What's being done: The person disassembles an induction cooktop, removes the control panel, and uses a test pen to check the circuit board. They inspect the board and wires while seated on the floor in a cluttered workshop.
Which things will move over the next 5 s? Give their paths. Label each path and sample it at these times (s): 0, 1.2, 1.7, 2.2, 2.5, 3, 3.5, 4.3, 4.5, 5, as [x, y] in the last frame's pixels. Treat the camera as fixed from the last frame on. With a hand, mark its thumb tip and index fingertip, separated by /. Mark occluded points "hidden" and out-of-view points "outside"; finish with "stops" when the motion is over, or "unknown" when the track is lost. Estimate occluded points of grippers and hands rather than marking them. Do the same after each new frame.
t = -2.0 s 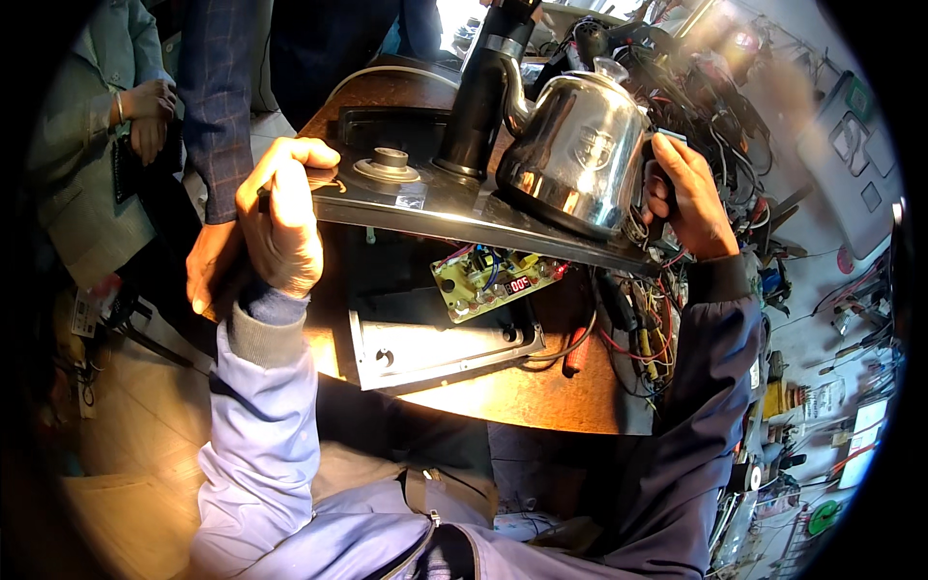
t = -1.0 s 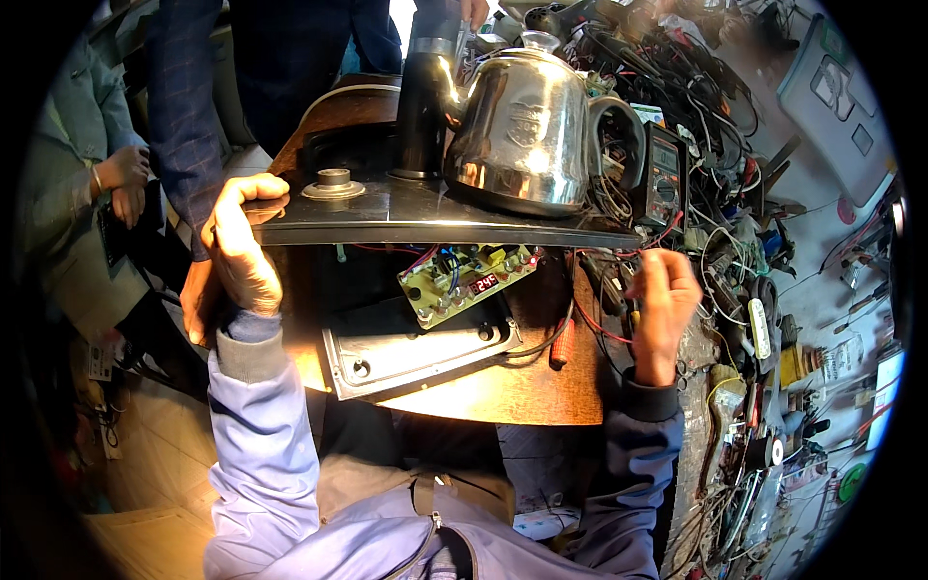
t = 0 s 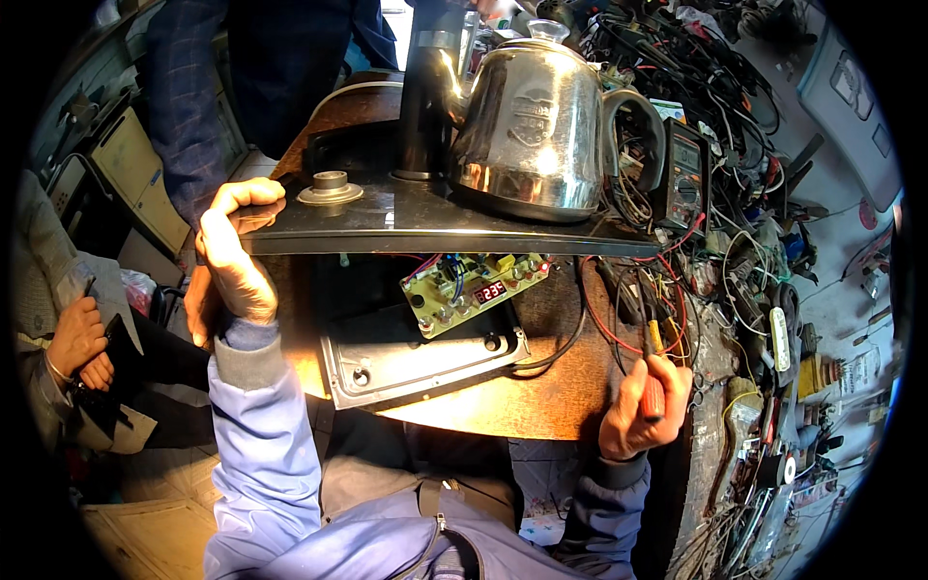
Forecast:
stainless steel kettle: [531, 130] [476, 220] [400, 229] [329, 243] [317, 249] [346, 239] [352, 233] [337, 234] stops
black cooktop top panel with faucet column: [428, 215] [422, 303] [395, 332] [364, 309] [355, 319] [379, 304] [385, 304] [375, 307] stops
red-handled screwdriver: [651, 380] [646, 360] [643, 363] [651, 354] [652, 353] [651, 352] [646, 359] stops
left hand: [203, 216]/[265, 199] [203, 278]/[244, 236] [162, 269]/[227, 225] [154, 221]/[199, 205] [166, 201]/[195, 215] [178, 193]/[215, 201] [179, 183]/[217, 191] stops
right hand: [639, 366]/[653, 357] [622, 370]/[649, 353] [619, 382]/[644, 353] [638, 368]/[641, 355] [639, 368]/[641, 353] [635, 368]/[647, 349] [631, 375]/[641, 354] stops

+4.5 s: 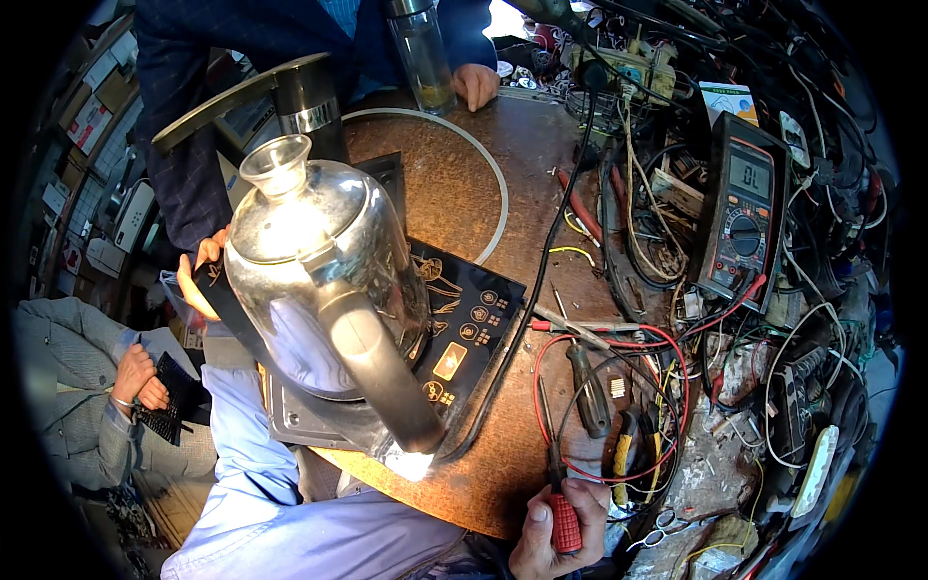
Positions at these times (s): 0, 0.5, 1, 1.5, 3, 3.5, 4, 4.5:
stainless steel kettle: [323, 278] [326, 280] [328, 281] [349, 269] [315, 293] [329, 281] [336, 271] [336, 269]
red-handled screwdriver: [561, 496] [560, 498] [561, 498] [560, 499] [576, 490] stops
right hand: [539, 501]/[565, 483] [539, 501]/[565, 483] [541, 500]/[564, 483] [539, 505]/[570, 483] [556, 505]/[580, 476] [561, 502]/[585, 475] [570, 499]/[592, 470] [573, 497]/[592, 467]

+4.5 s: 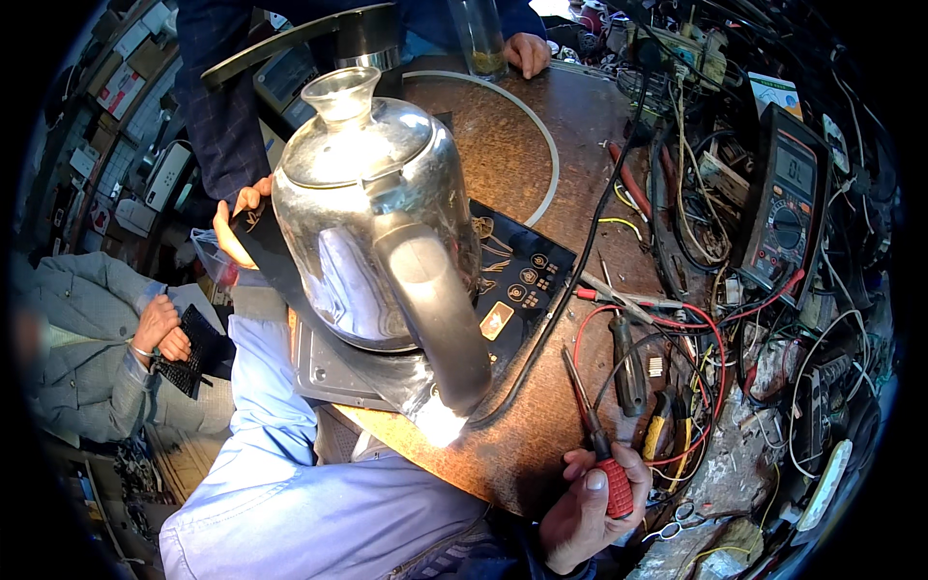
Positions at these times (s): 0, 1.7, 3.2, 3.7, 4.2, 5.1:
stainless steel kettle: [377, 226] [504, 150] [506, 158] stops
black cooktop top panel with faucet column: [399, 296] [409, 220] stops
red-handled screwdriver: [606, 464] [595, 515] [431, 466] [433, 464] stops
left hand: [219, 204]/[251, 206] [235, 169]/[269, 175] stops
right hand: [600, 477]/[621, 448] [594, 530]/[617, 501] [418, 470]/[423, 460] [419, 469]/[429, 458] [427, 455]/[427, 447] [422, 461]/[430, 452]

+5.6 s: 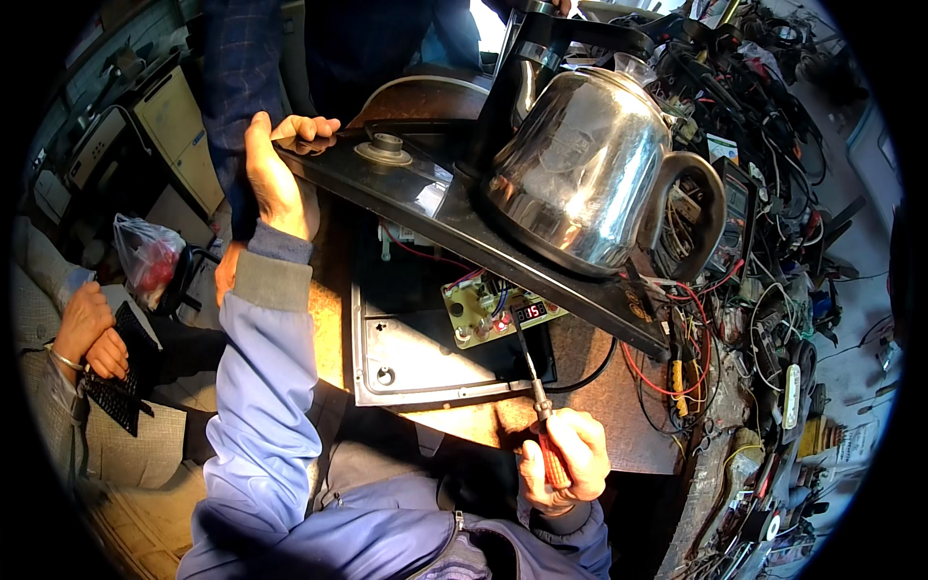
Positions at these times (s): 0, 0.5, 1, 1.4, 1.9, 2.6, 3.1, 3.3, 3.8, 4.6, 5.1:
stainless steel kettle: [580, 171] [576, 166] [572, 161] [564, 183] [562, 169] [576, 172] [573, 173] [572, 183] [557, 186] [579, 195] [582, 173]
red-handled screwdriver: [547, 432] [547, 430] [613, 415] [612, 420] [612, 414] [610, 405] [652, 410] [642, 383] [631, 389] stops
black power cord: [592, 376] [592, 376] [592, 376] [592, 376] [592, 376] [592, 376] [592, 376] [592, 376] [592, 376] [569, 418] [573, 416]
right hand: [522, 441]/[549, 423] [521, 440]/[548, 421] [591, 422]/[621, 397] [590, 418]/[629, 394] [596, 414]/[621, 392] [587, 405]/[620, 382] [634, 409]/[661, 390] [637, 398]/[661, 371] [675, 146]/[682, 156] [641, 130]/[662, 135] [749, 198]/[729, 218]

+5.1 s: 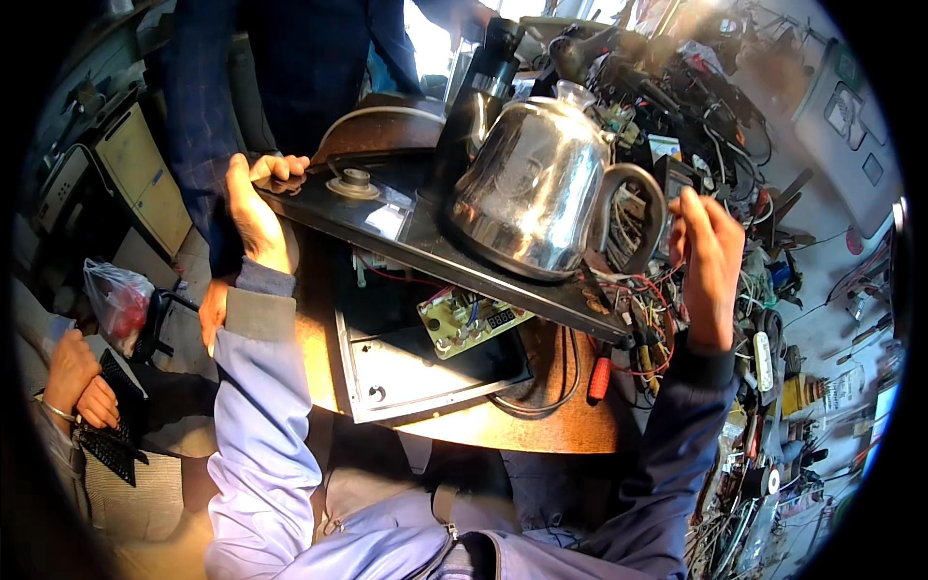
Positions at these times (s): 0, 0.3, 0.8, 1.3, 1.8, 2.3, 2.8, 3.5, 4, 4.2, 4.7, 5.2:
stainless steel kettle: [532, 188] [524, 190] [543, 179] [640, 134] [541, 113] [537, 124] [556, 104] stops
black cooktop top panel with faucet column: [432, 235] [427, 232] [437, 237] [436, 237] [434, 241] [429, 243] [435, 230] [469, 205] [463, 208] [452, 199] [433, 181] [448, 175]
black plastic cooktop base tray: [428, 351] [428, 351] [428, 351] [428, 351] [428, 351] [428, 351] [428, 351] [428, 351] [428, 351] [425, 340] [413, 363] [420, 358]
left hand: [235, 159]/[283, 178] [236, 163]/[282, 180] [238, 166]/[281, 186] [238, 167]/[281, 187] [234, 172]/[275, 194] [233, 170]/[272, 190] [236, 158]/[282, 176] [250, 149]/[301, 137] [268, 175]/[289, 152] [288, 184]/[280, 150] [250, 151]/[247, 134] [251, 150]/[271, 176]
right hand: [688, 192]/[672, 213] [652, 217]/[647, 214] [646, 172]/[635, 185] [734, 148]/[720, 151] [576, 114]/[583, 127] [569, 139]/[576, 155] [606, 315]/[599, 270] [618, 263]/[620, 243] [630, 265]/[627, 244] [632, 255]/[626, 235] [623, 183]/[620, 222] [594, 210]/[586, 234]

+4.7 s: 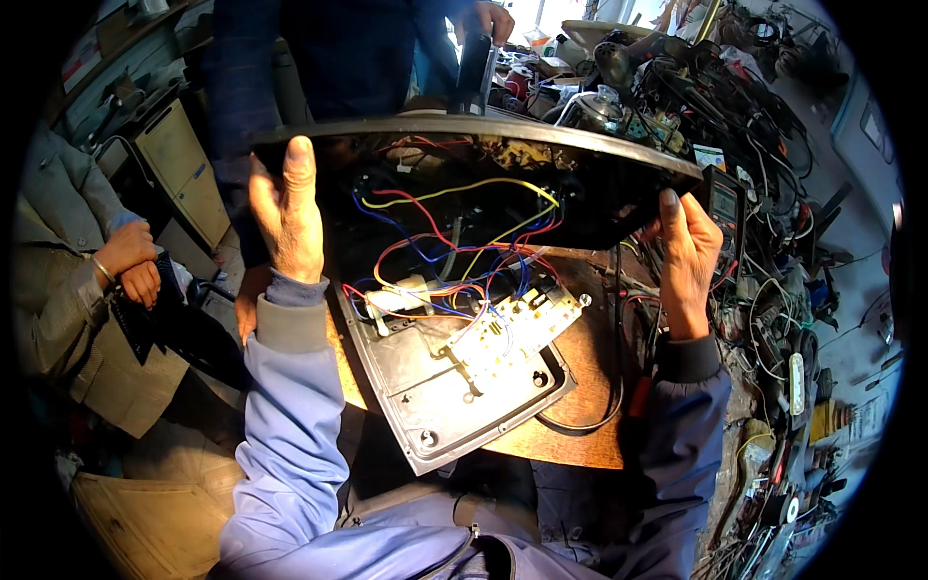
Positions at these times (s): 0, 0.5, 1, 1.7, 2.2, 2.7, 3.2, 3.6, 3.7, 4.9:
circuit board with LED display: [513, 333] [513, 333] [513, 333] [513, 333] [513, 333] [520, 332] [522, 330] [540, 326] [541, 326] [544, 334]
left hand: [294, 145]/[292, 129] [296, 145]/[316, 172] [294, 155]/[307, 167] [298, 150]/[310, 185] [311, 156]/[322, 176] [314, 160]/[322, 189] [301, 163]/[316, 192] [297, 154]/[302, 187] [295, 154]/[300, 187] outside
right hand: [669, 190]/[664, 230] [639, 217]/[630, 241] [643, 223]/[611, 230] [655, 220]/[631, 245] [639, 269]/[640, 304] [596, 308]/[585, 305] [586, 312]/[575, 310] [595, 309]/[582, 312] [595, 308]/[583, 312] [597, 303]/[586, 304]

